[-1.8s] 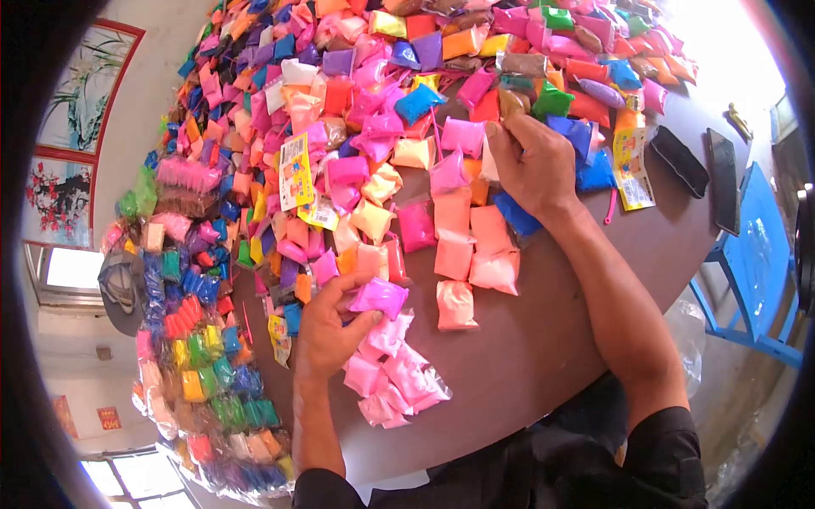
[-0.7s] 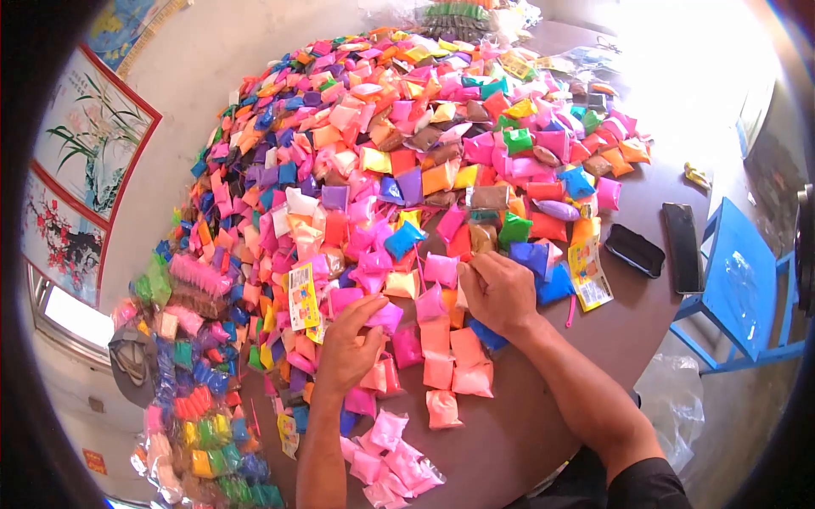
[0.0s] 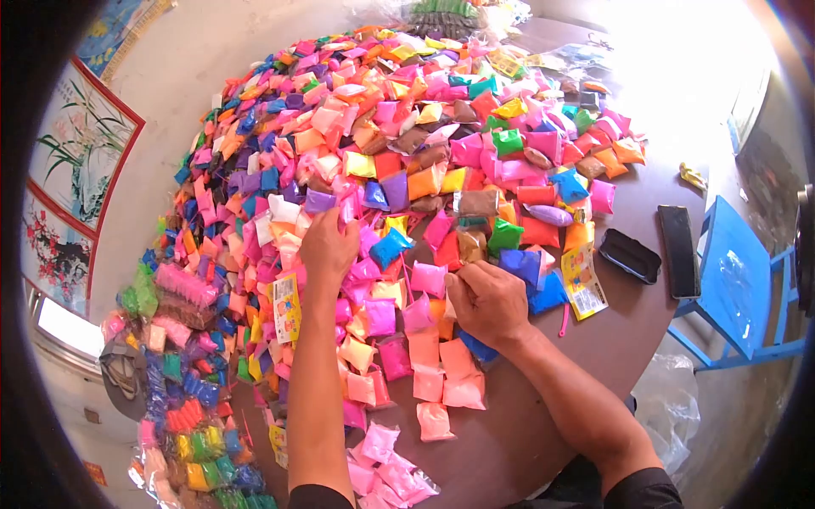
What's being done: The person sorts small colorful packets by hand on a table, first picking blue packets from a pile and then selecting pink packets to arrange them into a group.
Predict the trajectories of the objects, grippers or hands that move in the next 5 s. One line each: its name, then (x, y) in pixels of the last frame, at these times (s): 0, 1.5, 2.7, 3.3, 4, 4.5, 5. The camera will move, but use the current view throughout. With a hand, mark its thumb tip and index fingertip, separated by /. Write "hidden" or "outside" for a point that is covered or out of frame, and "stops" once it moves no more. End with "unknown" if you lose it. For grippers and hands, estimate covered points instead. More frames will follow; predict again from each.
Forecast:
light pink packet: hidden hidden (321, 166) (287, 153) (332, 441) (330, 479) hidden
left hand: (351, 221)/(336, 210) (296, 258)/(274, 245) (313, 172)/(303, 148) (296, 175)/(289, 165) (327, 463)/(324, 442) (348, 499)/(333, 480) (413, 508)/(379, 485)
right hand: (451, 278)/(461, 285) (449, 277)/(464, 288) (448, 280)/(461, 287) (448, 280)/(460, 286) (444, 278)/(461, 282) (419, 493)/(417, 479) (427, 508)/(412, 490)

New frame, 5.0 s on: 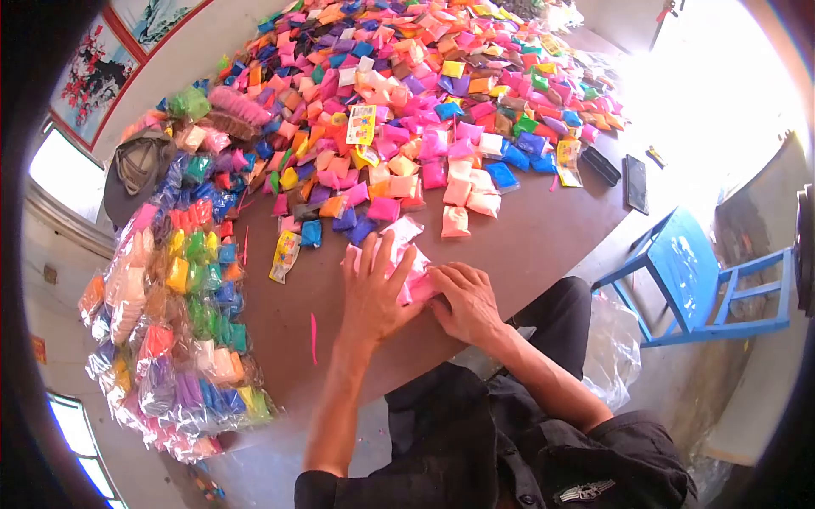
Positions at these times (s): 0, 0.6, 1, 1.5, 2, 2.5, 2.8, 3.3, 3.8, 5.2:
bunch of light pink packets: (397, 271) (342, 295) (319, 304) (316, 299) (329, 299) stops
light pink packet: (405, 230) (405, 230) (388, 237) (364, 263) hidden hidden hidden hidden hidden hidden
peach packet: (455, 221) (455, 221) (455, 221) (455, 221) (458, 221) (442, 192) hidden hidden hidden hidden
bunch of peach packets: (471, 187) (471, 187) (471, 187) (471, 187) (471, 187) (462, 171) (441, 141) (447, 133) stops
magenta packet: (383, 210) (383, 210) (383, 210) (383, 210) (383, 210) (402, 189) (413, 156) (434, 155) stops
pair of dark blue packets: (353, 225) (353, 225) (353, 225) (353, 225) (354, 226) (384, 199) (392, 184) (404, 160) (397, 169) (397, 169)
wide yellow label card: (362, 125) (362, 125) (362, 125) (362, 125) (362, 125) (362, 125) (369, 115) (381, 107) stops
narrow yellow label card: (285, 256) (285, 256) (285, 256) (285, 256) (285, 256) (285, 256) (285, 256) (285, 256) (279, 260) (323, 203)
teal blue packet: (311, 233) (311, 233) (311, 233) (311, 233) (311, 233) (311, 233) (311, 233) (311, 233) (319, 221) (346, 177)
orange packet: (332, 206) (332, 206) (332, 206) (332, 206) (332, 206) (332, 206) (332, 206) (332, 206) (342, 197) (374, 162)
left hand: (423, 300)/(411, 251) (361, 309)/(338, 273) (409, 267)/(393, 238) (377, 270)/(351, 249) (377, 255)/(343, 225) (410, 208)/(376, 162) (416, 165)/(401, 122) (404, 173)/(390, 138) (342, 222)/(299, 190) (274, 315)/(264, 308)
right hand: (435, 302)/(432, 270) (437, 305)/(433, 286) (439, 303)/(435, 286) (439, 302)/(436, 286) (469, 254)/(480, 224) (445, 204)/(462, 157) (444, 164)/(456, 121) (468, 166)/(470, 123) (477, 220)/(479, 198) (475, 217)/(474, 198)

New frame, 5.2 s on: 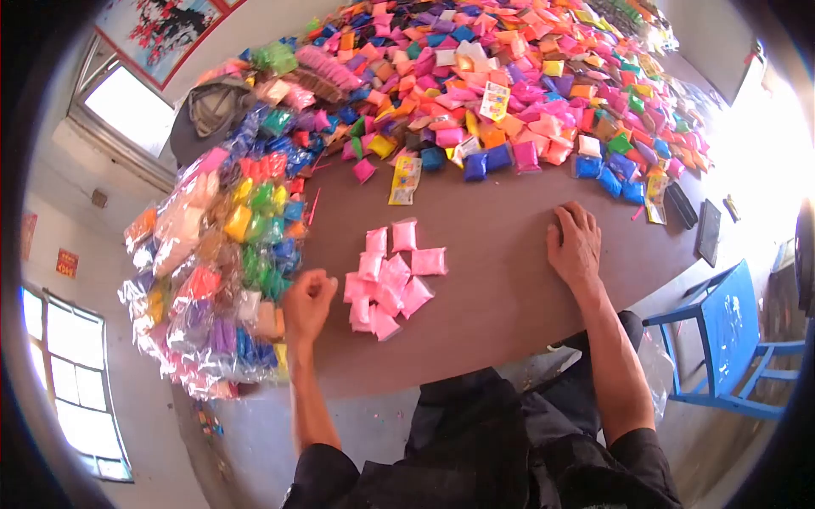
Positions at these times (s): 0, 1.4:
bunch of light pink packets: (391, 282) (412, 274)
left hand: (332, 282)/(322, 273) (387, 270)/(375, 257)
right hand: (556, 229)/(559, 209) (556, 258)/(561, 239)

